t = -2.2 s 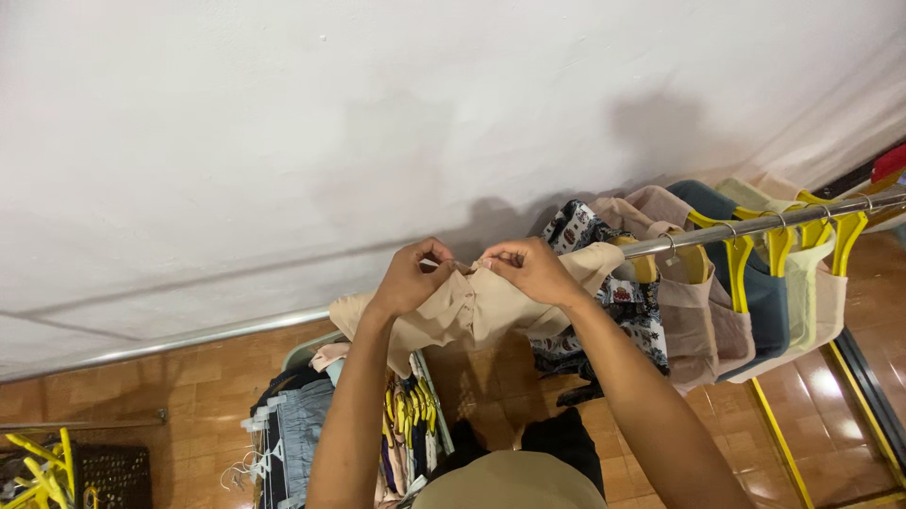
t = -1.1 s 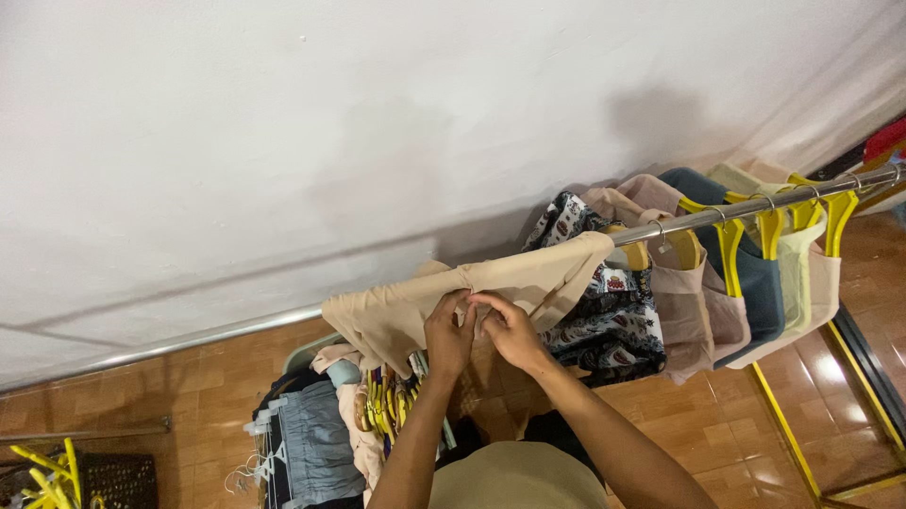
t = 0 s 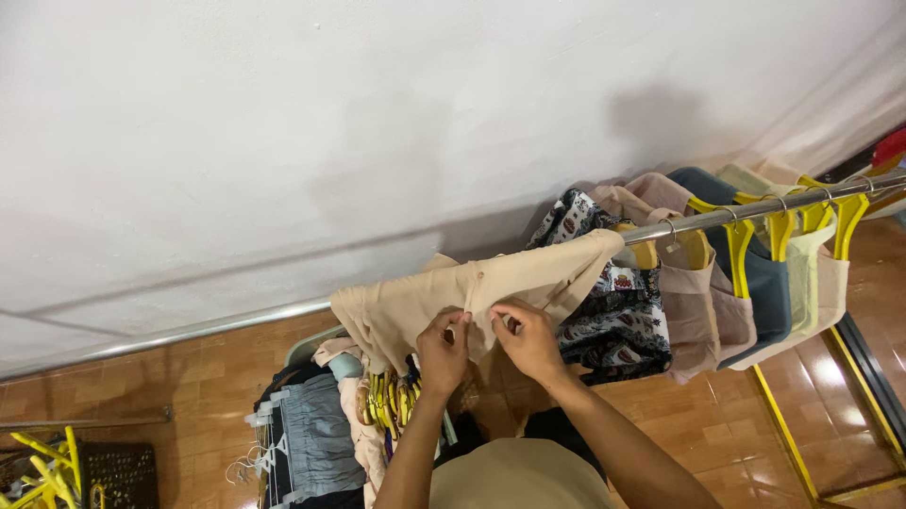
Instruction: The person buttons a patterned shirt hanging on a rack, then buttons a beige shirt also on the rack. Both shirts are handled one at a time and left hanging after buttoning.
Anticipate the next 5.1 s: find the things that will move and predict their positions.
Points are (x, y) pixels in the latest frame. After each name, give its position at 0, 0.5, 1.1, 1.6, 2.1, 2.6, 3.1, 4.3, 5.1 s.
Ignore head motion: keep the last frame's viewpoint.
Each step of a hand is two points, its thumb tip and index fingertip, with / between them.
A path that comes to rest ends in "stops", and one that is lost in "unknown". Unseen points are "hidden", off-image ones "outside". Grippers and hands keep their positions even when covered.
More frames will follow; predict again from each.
left hand: (467, 316)/(466, 316) (476, 325)/(476, 317) (457, 314)/(462, 319) (487, 333)/(468, 326) (481, 339)/(479, 337) (483, 339)/(482, 338) (481, 341)/(481, 339) (493, 363)/(477, 345) (519, 409)/(503, 392)
right hand: (493, 317)/(489, 307) (487, 326)/(481, 312) (496, 325)/(493, 318) (503, 322)/(499, 322) (494, 343)/(496, 327) (491, 342)/(491, 333) (497, 346)/(494, 337) (510, 341)/(507, 336) (515, 401)/(512, 395)

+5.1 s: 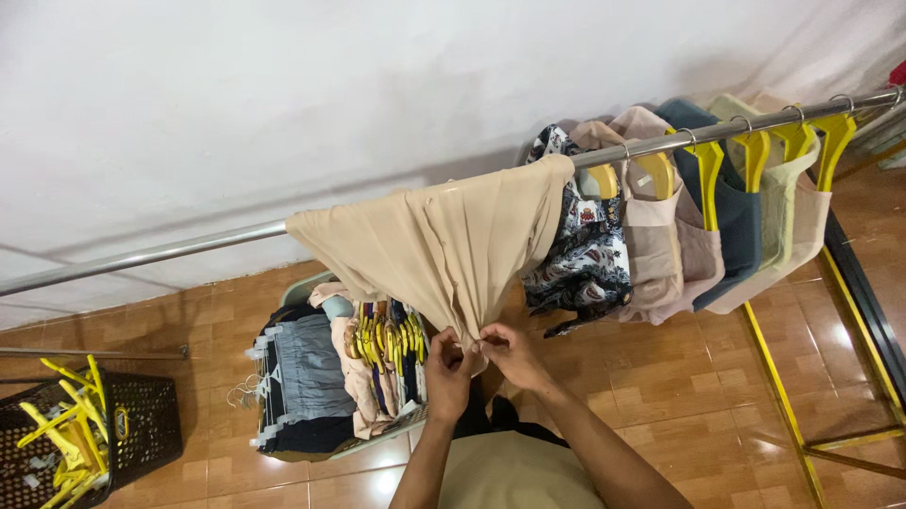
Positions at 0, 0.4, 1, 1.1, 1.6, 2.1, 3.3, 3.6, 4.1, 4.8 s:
beige button-up shirt: (446, 243) (449, 247) (448, 249) (449, 250) (449, 250) (444, 252) (444, 250) (446, 253) (434, 225) (434, 225)
left hand: (475, 347)/(462, 332) (480, 359)/(475, 354) (481, 366)/(481, 360) (481, 366)/(480, 359) (484, 368)/(482, 363) (463, 367)/(454, 355) (474, 384)/(478, 387) (481, 388)/(451, 370) (487, 355)/(480, 331) (384, 285)/(444, 251)
right hand: (478, 344)/(476, 339) (488, 345)/(488, 342) (487, 363)/(488, 349) (491, 362)/(490, 350) (496, 361)/(498, 353) (506, 348)/(499, 338) (501, 385)/(505, 384) (492, 384)/(503, 367) (467, 391)/(452, 350) (459, 389)/(447, 335)

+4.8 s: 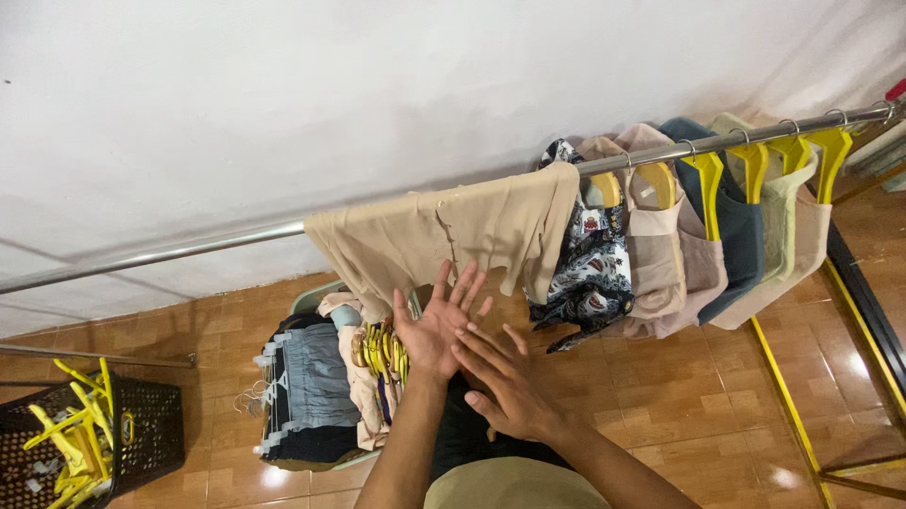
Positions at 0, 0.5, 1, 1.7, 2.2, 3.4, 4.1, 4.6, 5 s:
left hand: (392, 290)/(452, 259) (371, 257)/(445, 221) (474, 265)/(426, 210) (465, 245)/(400, 198) (439, 252)/(420, 235) (433, 236)/(426, 228) (429, 234)/(434, 232) (426, 239)/(431, 226) (434, 251)/(433, 234)
right hand: (464, 396)/(453, 342) (472, 340)/(454, 287) (485, 271)/(503, 203) (460, 240)/(464, 184) (488, 228)/(498, 178) (451, 224)/(452, 225) (448, 229)/(451, 225) (447, 234)/(448, 230) (443, 235)/(441, 233)

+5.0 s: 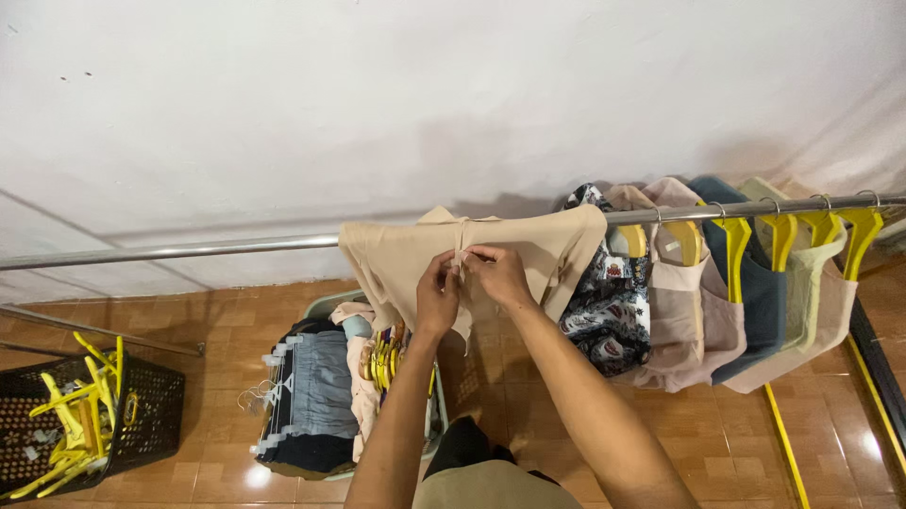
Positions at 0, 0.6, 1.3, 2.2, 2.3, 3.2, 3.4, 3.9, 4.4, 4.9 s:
left hand: (456, 271)/(456, 254) (460, 279)/(457, 260) (440, 270)/(440, 255) (446, 253)/(442, 248) (446, 254)/(445, 253) (453, 263)/(454, 254) stops

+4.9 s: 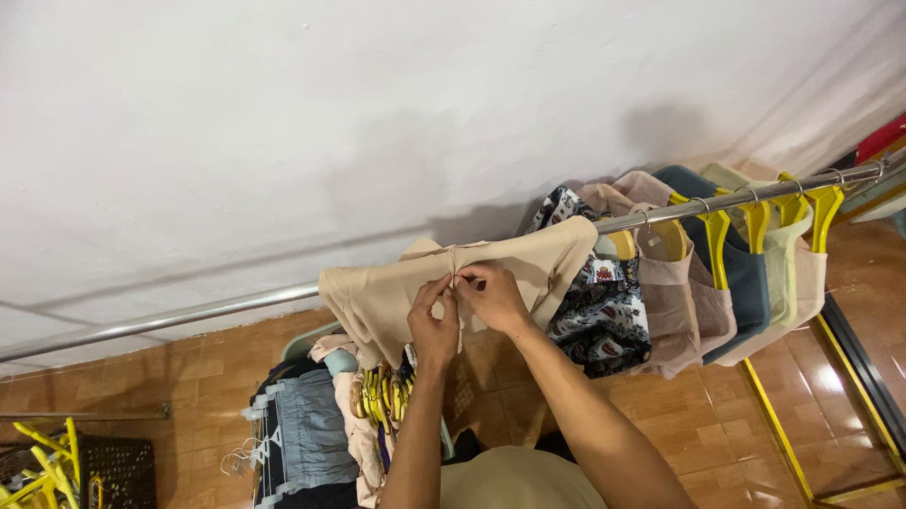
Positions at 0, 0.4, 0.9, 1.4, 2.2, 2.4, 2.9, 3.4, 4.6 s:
left hand: (449, 292)/(451, 273) (442, 305)/(452, 276) (455, 283)/(452, 275) (452, 283)/(456, 281) (456, 298)/(456, 297) (455, 301)/(456, 301) (456, 311)/(455, 306) (460, 311)/(461, 305) (459, 310)/(464, 308)
right hand: (459, 282)/(455, 278) (455, 281)/(455, 284) (461, 282)/(459, 279) (463, 284)/(463, 280) (469, 304)/(467, 295) (464, 313)/(461, 305) stops

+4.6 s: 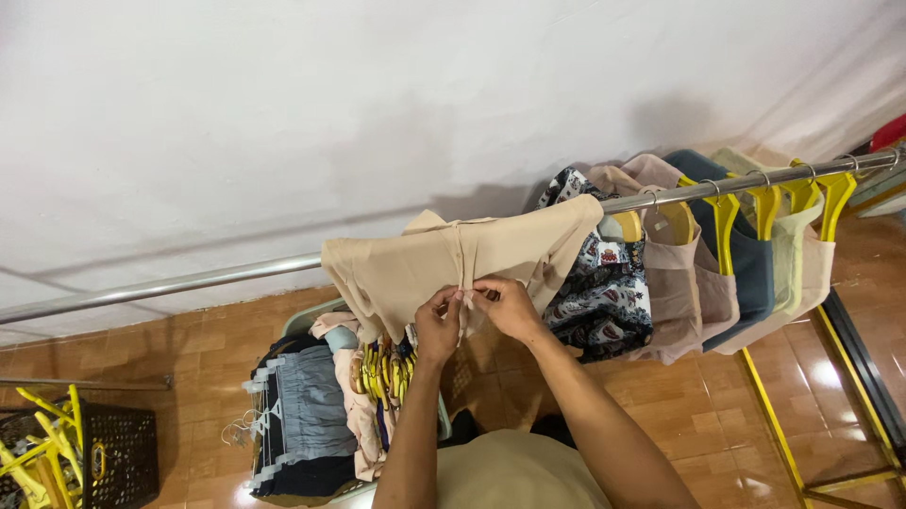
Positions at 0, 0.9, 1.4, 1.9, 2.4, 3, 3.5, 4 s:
left hand: (460, 293)/(466, 291) (458, 295)/(463, 286) (461, 296)/(461, 290) (463, 300)/(462, 294) (462, 291)/(463, 291) (464, 293)/(464, 292) (469, 291)/(470, 288) (478, 310)/(470, 289)

